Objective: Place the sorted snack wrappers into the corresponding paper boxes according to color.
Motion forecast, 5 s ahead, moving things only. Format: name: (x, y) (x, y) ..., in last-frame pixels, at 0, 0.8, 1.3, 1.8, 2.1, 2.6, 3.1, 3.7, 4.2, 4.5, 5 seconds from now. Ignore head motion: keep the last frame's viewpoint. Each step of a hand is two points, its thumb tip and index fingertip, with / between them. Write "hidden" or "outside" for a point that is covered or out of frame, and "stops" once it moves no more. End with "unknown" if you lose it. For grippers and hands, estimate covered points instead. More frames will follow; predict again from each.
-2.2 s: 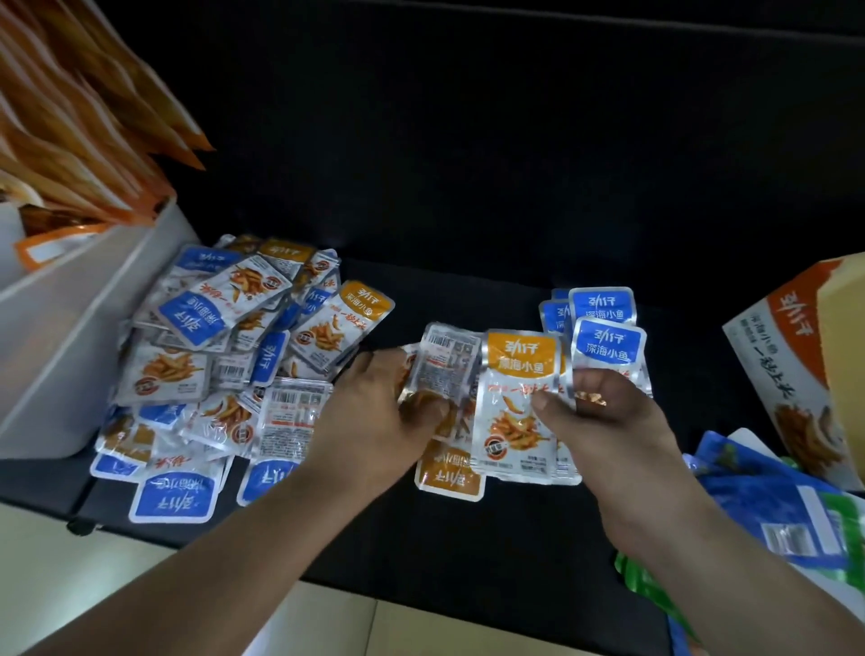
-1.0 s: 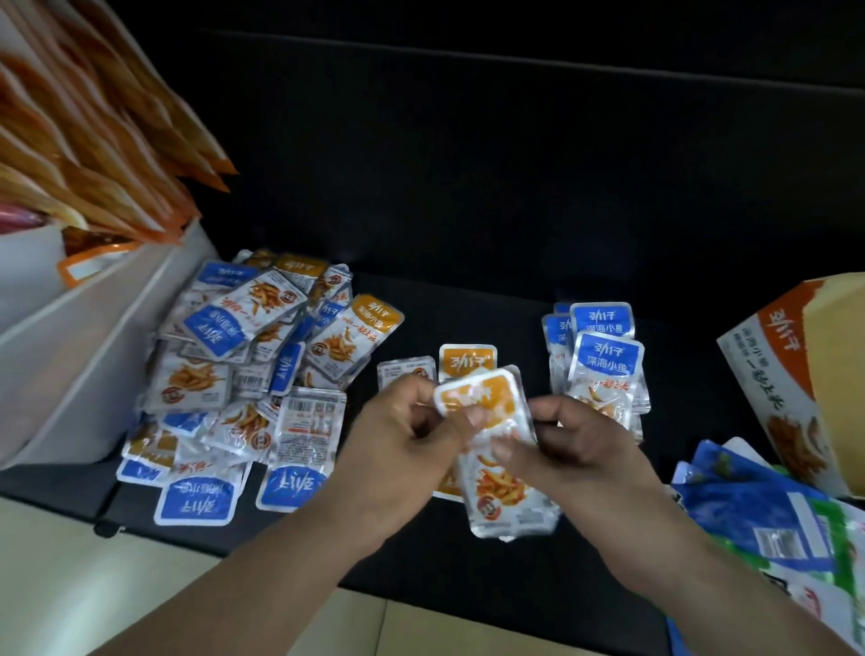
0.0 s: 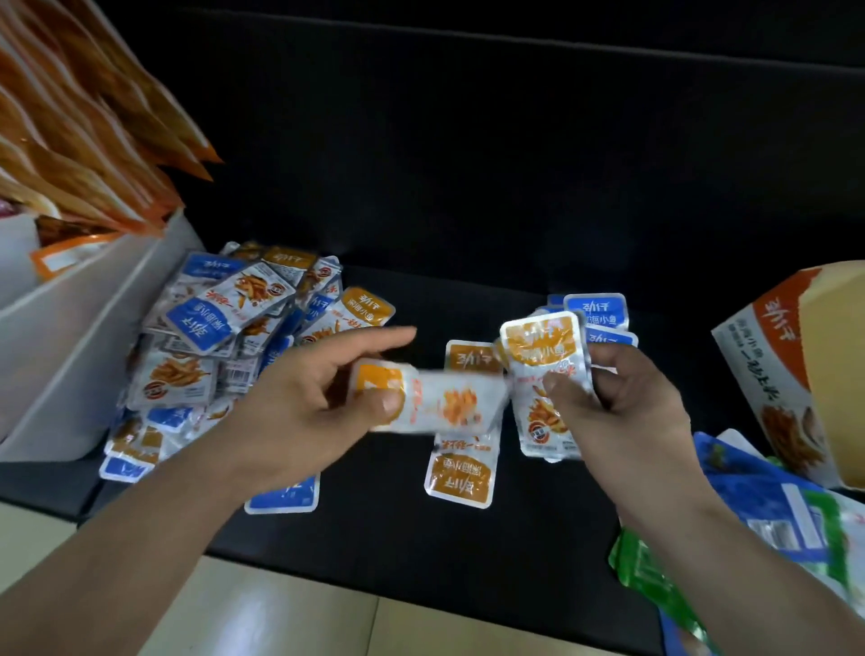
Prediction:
bunch of orange snack packets: (547, 388) (567, 428) (574, 401) (502, 444) (542, 432) (540, 394) (458, 351) (472, 324) (458, 321) stops
orange snack packet: (427, 400) (563, 437) (570, 412) hidden hidden hidden hidden hidden hidden hidden hidden
orange snack packet: (465, 448) (470, 442) (407, 400) (479, 437) (531, 432) (541, 392) hidden hidden hidden hidden hidden
orange snack packet: (473, 365) (473, 365) (473, 365) (473, 365) (473, 365) (450, 397) (427, 358) (452, 332) (434, 327) (432, 325) hidden
orange snack packet: (345, 322) (345, 322) (345, 322) (345, 322) (345, 322) (345, 322) (345, 322) (345, 322) (353, 328) (355, 326) (426, 340)
left hand: (402, 398)/(418, 334) (489, 460)/(442, 428) (395, 411)/(405, 378) (464, 420)/(464, 376) (466, 385)/(430, 357) (438, 396)/(419, 390) (456, 390)/(447, 383) (438, 373)/(456, 330) (361, 390)/(339, 348) (346, 338)/(344, 368) (449, 385)/(438, 377)
right hand: (550, 379)/(558, 360) (568, 397)/(574, 382) (580, 376)/(591, 337) (510, 402)/(491, 393) (543, 407)/(544, 392) (554, 377)/(560, 360) (466, 338)/(490, 322) (466, 375)/(487, 306) (433, 372)/(447, 307) (433, 373)/(445, 305) (468, 395)/(474, 304)

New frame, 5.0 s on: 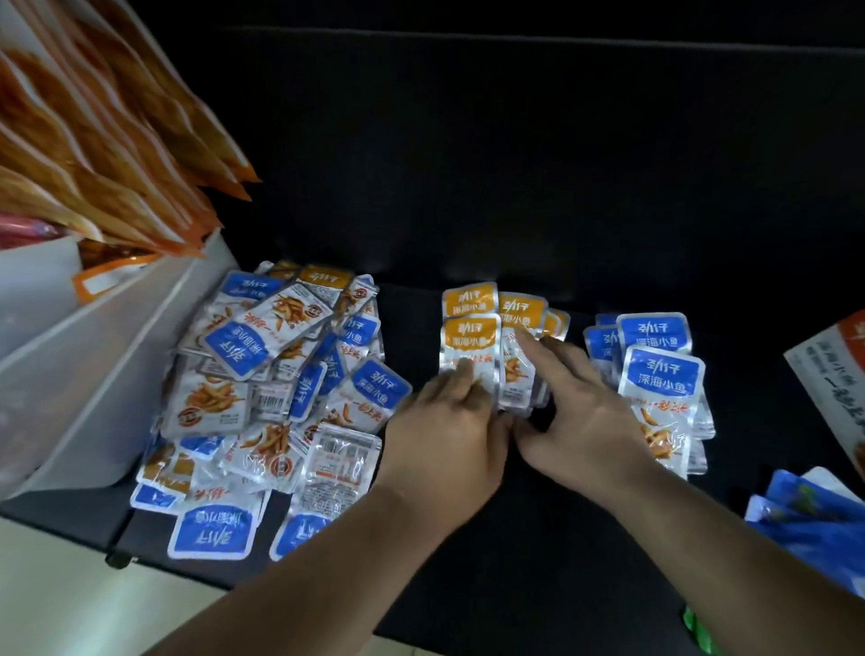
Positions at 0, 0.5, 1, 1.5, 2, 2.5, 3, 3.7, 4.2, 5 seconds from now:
blue snack packet: (324, 491) (311, 508) (291, 483) (402, 494) (442, 559) hidden hidden hidden hidden (635, 455)
blue snack packet: (359, 406) (359, 406) (359, 406) (370, 400) (373, 462) hidden hidden hidden outside (671, 448)
orange snack packet: hidden hidden hidden hidden hidden hidden hidden hidden outside (344, 457)
left hand: (495, 414)/(481, 404) (374, 555)/(345, 490) (357, 505)/(369, 500) (381, 477)/(374, 429) (325, 424)/(333, 439) unknown
right hand: (514, 425)/(521, 326) (479, 416)/(501, 331) (366, 482)/(350, 480) (471, 454)/(456, 426) (486, 472)/(452, 455) unknown

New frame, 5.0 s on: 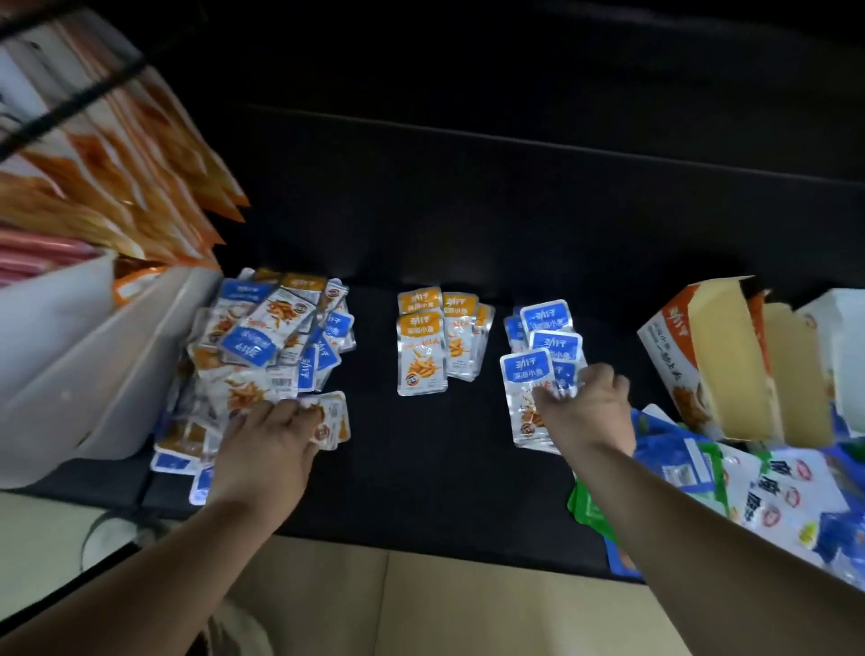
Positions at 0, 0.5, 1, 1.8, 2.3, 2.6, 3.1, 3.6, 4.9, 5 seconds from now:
blue snack packet: (531, 399) (506, 409) (491, 429) (517, 429) (518, 446) stops
blue snack packet: (557, 395) (545, 394) (540, 418) (570, 416) hidden hidden hidden hidden (548, 424) (567, 419)
orange snack packet: (324, 419) (331, 422) (347, 402) (401, 409) (442, 371) (483, 358) (475, 368) (445, 374) (423, 383) (423, 383)
blue snack packet: (308, 422) (314, 422) (340, 419) (389, 413) (396, 386) (400, 368) (408, 357) (383, 404) (404, 421) (447, 430)
stack of blue snack packets: (547, 341) (547, 341) (547, 341) (547, 341) (547, 341) (547, 341) (547, 341) (547, 341) (530, 338) (544, 346)
left hand: (297, 466)/(300, 429) (315, 468)/(291, 430) (331, 430)/(317, 428) (373, 377)/(376, 406) (419, 383)/(428, 383) (378, 351)/(374, 359) (387, 347)/(391, 344) (372, 364)/(377, 388) (396, 422)/(393, 413) (441, 437)/(436, 427)
right hand: (540, 388)/(577, 380) (524, 392)/(546, 410) (566, 437)/(576, 430) (509, 451)/(517, 417) (452, 344)/(431, 365) (479, 374)/(499, 341) (469, 363)/(475, 360) (451, 367)/(454, 352) (528, 350)/(520, 331) (581, 384)/(571, 356)

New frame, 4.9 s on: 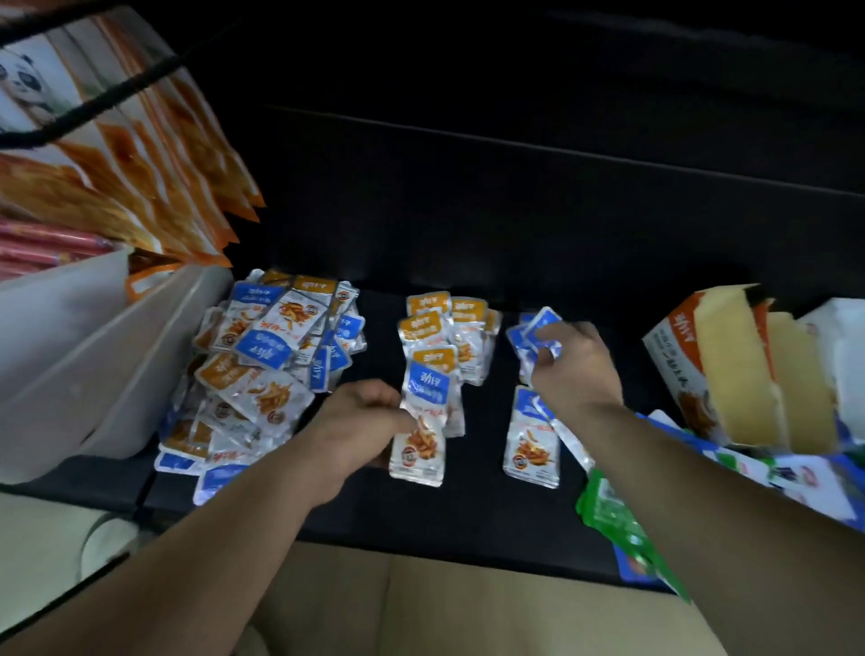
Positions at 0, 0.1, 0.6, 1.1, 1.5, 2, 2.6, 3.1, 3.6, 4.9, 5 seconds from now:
blue snack packet: (565, 430) (584, 426) (587, 424) (573, 418) (585, 423) hidden hidden (571, 409) (569, 441) (563, 434) (564, 434)
blue snack packet: (423, 423) (462, 432) (528, 448) (530, 434) (530, 423) (530, 430) (523, 417) (529, 420) (520, 430) (513, 419) (514, 418)
stack of blue snack packets: (543, 345) (557, 353) (557, 353) (557, 353) (557, 353) (556, 354) (558, 357) (568, 365) (558, 361) (554, 355) (554, 355)
left hand: (415, 425)/(412, 415) (460, 440)/(455, 430) (530, 447)/(526, 444) (525, 433)/(524, 433) (530, 418)/(523, 418) (453, 431)/(457, 402) (433, 424)/(439, 395) (530, 449)/(522, 408) (529, 447)/(527, 403) (544, 486)/(542, 448) (543, 486)/(544, 447)
right hand: (545, 356)/(536, 336) (598, 390)/(587, 363) (595, 433)/(602, 403) (585, 414)/(600, 429) (620, 432)/(612, 417) (531, 433)/(571, 356) (534, 418)/(590, 365) (588, 399)/(607, 371) (599, 406)/(603, 370) (579, 436)/(572, 396) (581, 430)/(575, 394)

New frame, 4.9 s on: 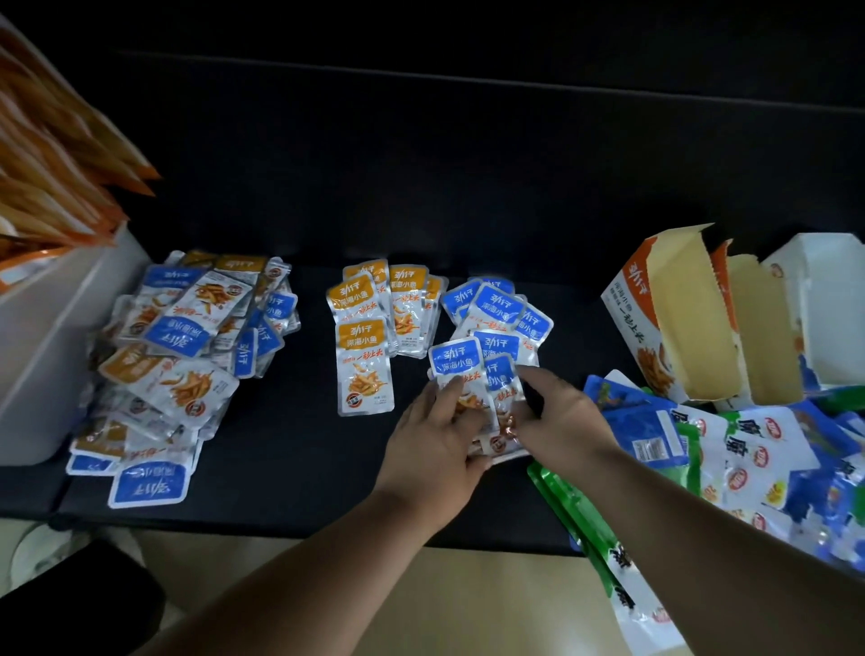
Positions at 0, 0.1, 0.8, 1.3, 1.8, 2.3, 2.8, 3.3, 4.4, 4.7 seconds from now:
blue snack packet: (464, 390) (465, 389) (478, 395) (484, 396) (491, 398) (491, 398) (491, 398) (491, 398) (476, 421) (458, 409)
blue snack packet: (197, 314) (197, 314) (197, 314) (197, 314) (197, 314) (205, 317) (244, 370) (297, 363) (466, 372) (456, 368)
orange snack packet: (169, 379) (169, 379) (169, 379) (169, 379) (197, 409) (227, 441) (259, 476) (288, 489) (386, 432) (389, 428)
left hand: (486, 458)/(484, 419) (485, 458)/(486, 417) (447, 445)/(455, 410) (250, 453)/(259, 368) (158, 394)/(168, 329) (227, 361)/(208, 317) (274, 405)/(241, 376) (288, 493)/(283, 437) (372, 410)/(377, 400) (368, 409)/(378, 393)
right hand: (519, 403)/(513, 361) (521, 396)/(516, 358) (520, 384)/(520, 363) (291, 393)/(317, 392) (223, 349)/(263, 352) (278, 355)/(272, 354) (261, 367)/(266, 374) (311, 350)/(298, 359) (471, 414)/(476, 347) (438, 386)/(443, 328)

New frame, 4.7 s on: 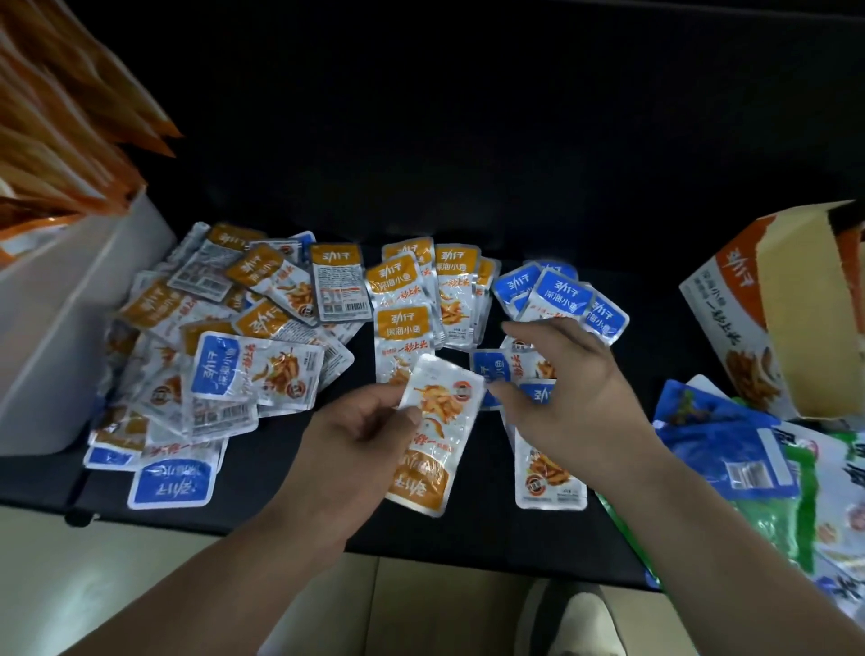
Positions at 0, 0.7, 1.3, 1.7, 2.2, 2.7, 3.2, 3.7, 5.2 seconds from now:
blue snack packet: (549, 449) (549, 449) (565, 442) (584, 464) (580, 483) (572, 488) hidden hidden hidden
blue snack packet: (520, 372) (520, 372) (534, 373) (549, 364) (532, 421) (531, 431) (566, 420) stops
orange snack packet: (435, 434) (401, 369) (392, 373) stops
blue snack packet: (257, 371) (257, 371) (257, 371) (257, 371) (257, 371) (257, 371) (257, 371) (250, 379) (399, 395)
orange snack packet: (219, 399) (219, 399) (219, 399) (219, 399) (219, 399) (219, 399) (219, 399) (219, 399) (261, 350)
left hand: (416, 414)/(428, 396) (382, 373)/(387, 348) (501, 381)/(476, 374) (516, 361)/(497, 351) (541, 368)/(557, 347) (514, 462)/(521, 441) (393, 450)/(412, 424) (256, 439)/(255, 366) (243, 338)/(230, 293)
right hand: (497, 390)/(504, 321) (410, 402)/(439, 410) (545, 445)/(589, 411) (573, 456)/(622, 420) (576, 435)/(599, 413) (545, 437)/(575, 405) (446, 388)/(455, 366) (369, 384)/(395, 319) (397, 377)/(427, 350)

